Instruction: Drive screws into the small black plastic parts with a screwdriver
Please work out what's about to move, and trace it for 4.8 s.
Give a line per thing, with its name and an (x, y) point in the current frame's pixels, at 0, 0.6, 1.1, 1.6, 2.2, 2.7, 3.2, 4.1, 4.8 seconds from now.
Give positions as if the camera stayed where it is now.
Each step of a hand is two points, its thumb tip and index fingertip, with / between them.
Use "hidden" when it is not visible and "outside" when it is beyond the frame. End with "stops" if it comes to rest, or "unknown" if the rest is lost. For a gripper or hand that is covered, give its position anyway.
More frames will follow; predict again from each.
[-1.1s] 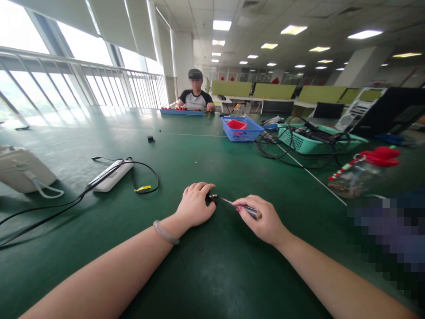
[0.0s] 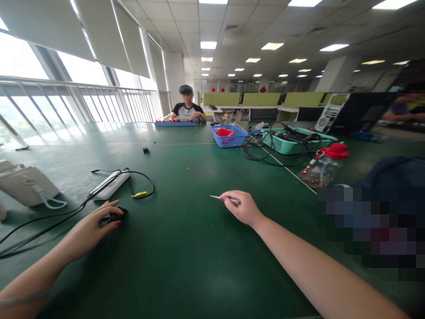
small screwdriver: (228, 199) (227, 199) (225, 200) (225, 202) (226, 201) (224, 202) (225, 198) (220, 221) (220, 221)
black plastic housing: (118, 214) (117, 212) (117, 213) (115, 219) (117, 216) (116, 216) (177, 204) (206, 199) (206, 199)
black plastic rectangular frame: (106, 221) (100, 226) (100, 226) (99, 224) (111, 216) (110, 216) (174, 204) (202, 199) (202, 199)
small black plastic insert: (122, 211) (99, 211) (114, 209) (116, 217) (121, 213) (120, 213) (181, 203) (210, 198) (210, 198)
left hand: (122, 217)/(122, 213) (99, 205)/(103, 201) (111, 205)/(121, 201) (111, 222)/(111, 204) (110, 221)/(116, 203) (113, 222)/(116, 201) (174, 209)/(180, 191) (206, 204)/(208, 193) (206, 203)/(208, 193)
right hand: (224, 198)/(219, 200) (223, 199)/(218, 200) (222, 201)/(217, 202) (222, 202)/(217, 203) (222, 202)/(217, 203) (221, 203)/(216, 204) (221, 201)/(216, 199) (216, 219)/(215, 222) (217, 218)/(217, 222)

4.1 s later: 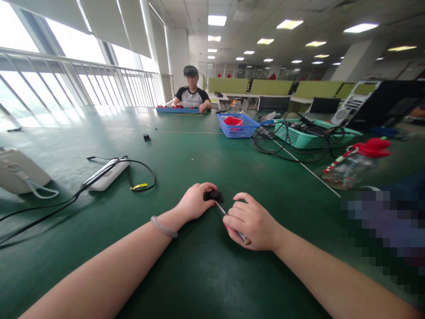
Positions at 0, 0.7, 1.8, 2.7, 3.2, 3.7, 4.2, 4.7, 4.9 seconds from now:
small screwdriver: (234, 226) (233, 226) (240, 221) (241, 207) (246, 198) (248, 207) (240, 218) (243, 205) (252, 201)
small black plastic insert: (218, 195) (218, 195) (218, 195) (221, 189) (226, 189) stops
right hand: (229, 223)/(227, 227) (229, 222)/(229, 226) (233, 219)/(232, 221) (235, 204)/(234, 207) (237, 192)/(234, 199) (238, 199)/(237, 208) (231, 212)/(230, 219) (236, 201)/(234, 208) (243, 196)/(239, 201)

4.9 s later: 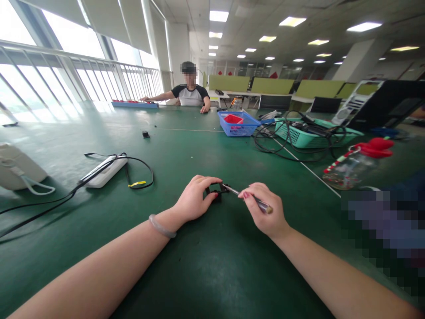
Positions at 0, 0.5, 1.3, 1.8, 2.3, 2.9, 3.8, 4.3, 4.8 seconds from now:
small screwdriver: (252, 200) (251, 191) (260, 186) (258, 188) (258, 189) (257, 190) stops
black plastic housing: (216, 197) (216, 197) (218, 206) (117, 229) (80, 229) (85, 230) (82, 231) (77, 234) (81, 233)
black plastic rectangular frame: (213, 189) (205, 192) hidden hidden (62, 237) (62, 237) (61, 238) (69, 234) (78, 233)
small black plastic insert: (225, 188) (224, 190) (222, 203) (131, 221) (111, 220) (88, 218) (90, 222) (91, 223) (95, 222)
left hand: (215, 193)/(221, 181) (211, 191)/(213, 189) (222, 208)/(227, 202) (135, 226)/(138, 215) unknown
right hand: (243, 195)/(239, 199) (245, 184)/(241, 191) (260, 176)/(253, 185) (257, 178)/(251, 188) (256, 179)/(250, 188) (254, 180)/(248, 189) (252, 181)/(247, 191) stops

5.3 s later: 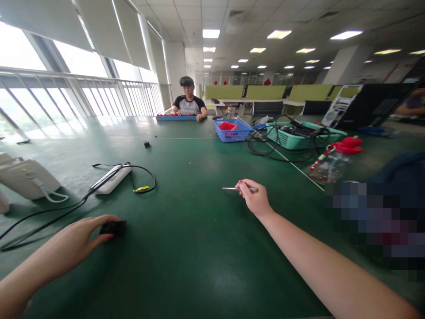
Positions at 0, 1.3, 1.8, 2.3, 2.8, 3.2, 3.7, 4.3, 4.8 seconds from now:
small screwdriver: (243, 189) (225, 217) (229, 215) (230, 215) (230, 208) (235, 216) (228, 213) (235, 199) (241, 195)
black plastic housing: (116, 229) (211, 196) (210, 195) (209, 195) (209, 196) (209, 196) stops
black plastic rectangular frame: (111, 229) (207, 197) stops
small black plastic insert: (121, 226) (213, 194) (212, 193) (211, 193) (210, 193) (211, 193) (212, 194) (217, 182) (217, 182)
left hand: (114, 227)/(123, 219) (209, 200)/(213, 190) stops
right hand: (240, 181)/(236, 191) (220, 217)/(220, 218) (222, 214)/(224, 218) (224, 213)/(225, 217) (223, 208)/(223, 210) (226, 213)/(226, 215) (222, 215)/(221, 215) (227, 197)/(228, 200) (231, 188)/(231, 198)

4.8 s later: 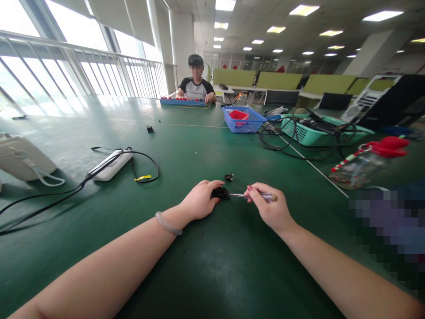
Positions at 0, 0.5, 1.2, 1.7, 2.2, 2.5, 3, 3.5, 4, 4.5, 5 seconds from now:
small screwdriver: (258, 196) (244, 210) (254, 198) (251, 184) (249, 187) (247, 191) (257, 184) (255, 186) (253, 189) stops
black plastic housing: (221, 193) (222, 194) (219, 192) (220, 193) (209, 185) (212, 188) (216, 194) (219, 195) (149, 213) (117, 210) (121, 209)
black plastic rectangular frame: (218, 195) (219, 196) (218, 187) hidden hidden hidden hidden hidden hidden (103, 212) (103, 212)
small black plastic insert: (229, 177) (229, 177) (229, 177) (229, 177) (222, 182) (220, 186) (222, 191) (223, 194) (156, 212) (106, 197) (117, 203)
left hand: (218, 199)/(224, 184) (220, 202)/(225, 184) (220, 191)/(225, 179) (213, 186)/(217, 181) (208, 189)/(214, 182) (218, 194)/(218, 179) (224, 197)/(226, 186) (223, 196)/(226, 192) (159, 217)/(161, 207) (101, 198)/(107, 192) (107, 204)/(120, 197)
right hand: (247, 187)/(245, 198) (236, 208)/(235, 212) (246, 195)/(244, 199) (245, 185)/(243, 182) (244, 187)/(241, 186) (242, 190)/(238, 188) (253, 179)/(248, 181) (252, 182)/(247, 185) (248, 187)/(243, 189) stops

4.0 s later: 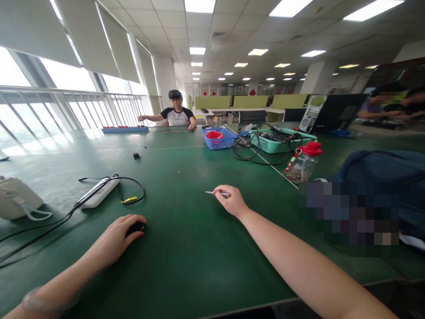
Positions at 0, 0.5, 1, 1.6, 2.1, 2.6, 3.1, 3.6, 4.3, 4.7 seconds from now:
black plastic housing: (135, 229) (105, 230) (109, 229) (105, 232) (105, 232) (105, 232) (107, 231) (108, 229) (151, 215) (193, 197)
black plastic rectangular frame: hidden (92, 233) (92, 233) (92, 233) (94, 229) (86, 220) (104, 227) (106, 228) (149, 214) (190, 198)
small black plastic insert: (141, 227) (95, 219) (105, 225) (106, 228) (106, 228) (106, 228) (110, 229) (112, 227) (155, 213) (195, 196)
left hand: (144, 230)/(146, 222) (91, 219)/(96, 215) (96, 225)/(108, 219) (90, 227)/(98, 216) (92, 231)/(88, 233) (83, 230)/(92, 209) (96, 234)/(115, 220) (100, 232)/(116, 218) (148, 217)/(157, 207) (191, 199)/(197, 185)

